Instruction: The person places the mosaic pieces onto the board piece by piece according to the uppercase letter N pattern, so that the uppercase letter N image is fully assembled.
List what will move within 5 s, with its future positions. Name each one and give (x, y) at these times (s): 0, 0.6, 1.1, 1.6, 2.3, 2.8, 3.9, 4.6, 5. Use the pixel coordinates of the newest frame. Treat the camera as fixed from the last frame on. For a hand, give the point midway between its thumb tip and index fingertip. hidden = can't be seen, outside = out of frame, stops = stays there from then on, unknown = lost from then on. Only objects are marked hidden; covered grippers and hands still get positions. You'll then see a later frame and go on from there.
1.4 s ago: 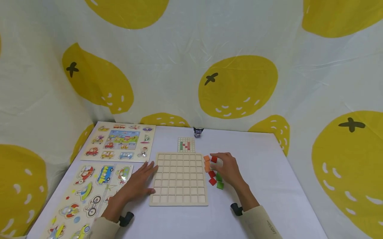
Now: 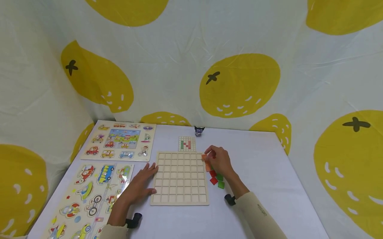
orange square tile: (204, 157) (190, 167) (187, 168) stops
orange square tile: (208, 164) (208, 164) (208, 164) (208, 164) (208, 164) (209, 163) (193, 172) (187, 175) (187, 175)
right hand: (208, 156) (194, 167) (191, 168) (194, 168) (212, 165) (212, 164) (197, 171) (192, 175) (193, 175)

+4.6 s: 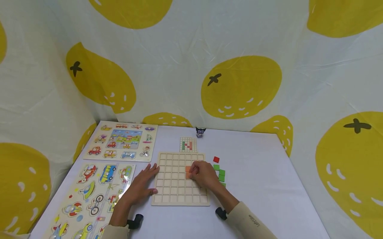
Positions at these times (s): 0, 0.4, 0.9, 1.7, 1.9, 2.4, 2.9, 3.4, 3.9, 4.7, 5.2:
orange square tile: hidden hidden hidden (210, 170) (210, 170) (210, 170) (210, 171) (200, 176) (190, 182) stops
right hand: (193, 176) (194, 175) (208, 169) (212, 170) (212, 171) (212, 171) (213, 172) (204, 176) (196, 181) (193, 183) (211, 172)

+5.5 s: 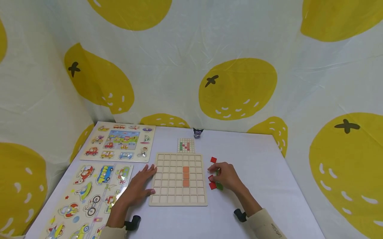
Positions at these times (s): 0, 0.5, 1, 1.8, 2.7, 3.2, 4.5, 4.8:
red square tile: (211, 178) (212, 179) (212, 180) (199, 185) (186, 190) stops
right hand: (213, 176) (214, 180) (214, 180) (205, 183) (191, 189) (193, 190) (214, 189) (213, 184)

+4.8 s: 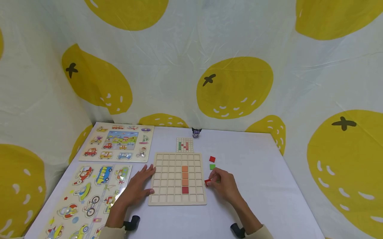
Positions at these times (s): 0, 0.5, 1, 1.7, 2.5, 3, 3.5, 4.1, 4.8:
red square tile: (208, 182) (190, 184) (183, 182) (178, 182) stops
red square tile: (212, 159) (212, 159) (212, 159) (212, 159) (212, 159) (212, 159) (212, 157) (205, 160) (182, 179)
right hand: (212, 183) (195, 184) (188, 182) (183, 182) (208, 163) (219, 159) (214, 159) (208, 160) (187, 180)

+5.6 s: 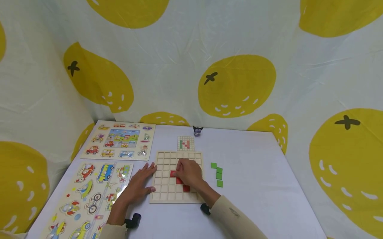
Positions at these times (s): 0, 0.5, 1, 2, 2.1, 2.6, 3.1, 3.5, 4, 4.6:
green square tile: (214, 165) (214, 165) (213, 165) (212, 165) (211, 165) (200, 164) (179, 172) (173, 171) (169, 169) (166, 167)
right hand: (178, 173) (178, 174) (193, 167) (214, 166) (214, 166) (205, 164) (184, 171) (177, 172) (175, 168) (172, 168)

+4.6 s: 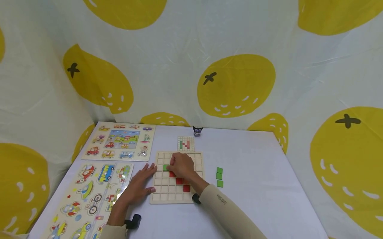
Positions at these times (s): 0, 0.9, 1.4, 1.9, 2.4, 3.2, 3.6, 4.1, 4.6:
green square tile: (220, 170) (220, 170) (220, 170) (218, 171) (210, 172) (180, 174) (172, 174) (166, 174) (165, 174)
right hand: (172, 168) (207, 169) (224, 172) (222, 172) (214, 171) (184, 174) (176, 173) (171, 174) (171, 173)

